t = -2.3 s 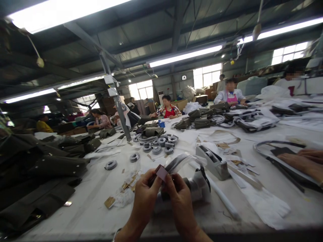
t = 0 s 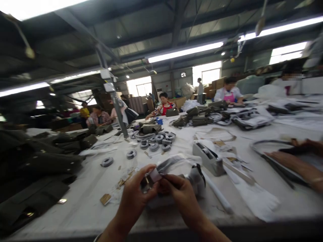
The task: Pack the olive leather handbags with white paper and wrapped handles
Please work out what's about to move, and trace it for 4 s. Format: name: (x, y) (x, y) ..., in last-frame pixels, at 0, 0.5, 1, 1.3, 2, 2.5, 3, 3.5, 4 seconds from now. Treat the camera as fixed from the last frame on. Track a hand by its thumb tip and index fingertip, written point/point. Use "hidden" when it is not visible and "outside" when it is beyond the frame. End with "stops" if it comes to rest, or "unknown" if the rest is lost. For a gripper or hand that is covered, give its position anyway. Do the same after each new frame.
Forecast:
olive handbag wrapped in white paper: (176, 183) (166, 190) (167, 190) (169, 189) (169, 193) (170, 195) (169, 195) (172, 195) (172, 195)
small white paper band: (155, 175) (150, 158) (151, 165) (152, 164) (154, 165) (159, 167) (161, 170) stops
piece of clear tape: hidden hidden (215, 154) (221, 162) (222, 173) (168, 175) (162, 170) stops
left hand: (155, 182)/(153, 167) (152, 162)/(146, 153) (152, 168)/(148, 158) (153, 168)/(148, 158) (156, 170)/(151, 159) (161, 173)/(154, 160) (161, 177)/(162, 166) (164, 178)/(163, 166) (163, 178)/(161, 165)
right hand: (162, 181)/(158, 180) (221, 156)/(220, 155) (215, 149)/(216, 153) (222, 160)/(223, 163) (220, 168)/(223, 172) (170, 176)/(170, 179) (163, 172)/(165, 181) (168, 176)/(170, 170) (165, 174)/(166, 177)

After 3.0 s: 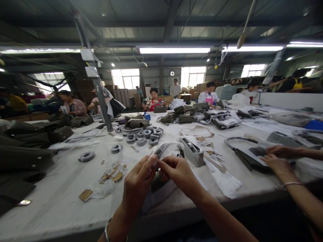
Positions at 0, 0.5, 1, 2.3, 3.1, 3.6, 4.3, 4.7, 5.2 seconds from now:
small white paper band: (154, 160) (156, 163) (155, 161) (161, 161) stops
brown hang tag with string: hidden hidden hidden hidden (108, 173) (110, 166) (128, 149) (161, 170) (170, 169)
left hand: (154, 166)/(156, 157) (157, 168)/(157, 157) (156, 168)/(155, 156) (142, 181)/(142, 166) (108, 167)/(105, 166) (110, 161)/(108, 161) (122, 139)/(121, 142) (154, 149)/(155, 150) (162, 138)/(164, 133)
right hand: (157, 161)/(158, 170) (162, 165)/(162, 160) (158, 164)/(158, 167) (161, 157)/(163, 149) (179, 179)/(178, 172) (178, 183)/(176, 176) (164, 162)/(162, 147) (161, 153)/(151, 139) (180, 159)/(179, 155)

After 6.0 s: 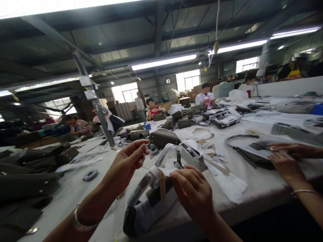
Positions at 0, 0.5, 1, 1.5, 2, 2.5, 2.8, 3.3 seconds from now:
brown hang tag with string: (162, 184) (158, 184) (158, 202) (149, 196) (147, 198) (144, 211) (140, 213) (132, 203)
left hand: (148, 146)/(149, 142) (159, 159)/(161, 153) (138, 180)/(142, 174) (143, 189)/(145, 191) (135, 181)/(140, 176) (127, 189)/(127, 176) (130, 185)/(131, 174) (132, 204)/(132, 177)
right hand: (175, 179)/(169, 177) (161, 181)/(162, 159) (154, 200)/(153, 207) (144, 194)/(141, 196) (142, 200)/(141, 197) (150, 215)/(148, 204) (142, 217)/(136, 212) (136, 190)/(124, 172)

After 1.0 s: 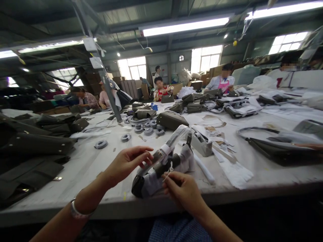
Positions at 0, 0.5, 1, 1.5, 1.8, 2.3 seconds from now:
brown hang tag with string: (167, 177) (157, 170) (156, 171) (153, 182) (150, 183) (143, 174)
left hand: (150, 155)/(154, 150) (153, 164)/(154, 165) (145, 155)/(149, 151) (137, 161)/(137, 149) (140, 158)/(141, 148) (143, 175)/(143, 151)
right hand: (164, 175)/(162, 179) (153, 168)/(149, 169) (151, 172)/(150, 170) (158, 185)/(156, 176) (152, 187)/(147, 182) (147, 163)/(136, 146)

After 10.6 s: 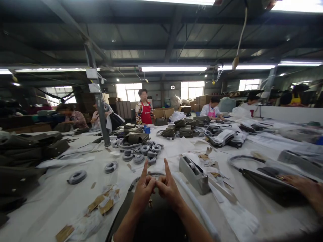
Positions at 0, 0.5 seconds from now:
left hand: (155, 177)/(146, 162) (138, 191)/(135, 177)
right hand: (156, 181)/(165, 161) (163, 186)/(164, 170)

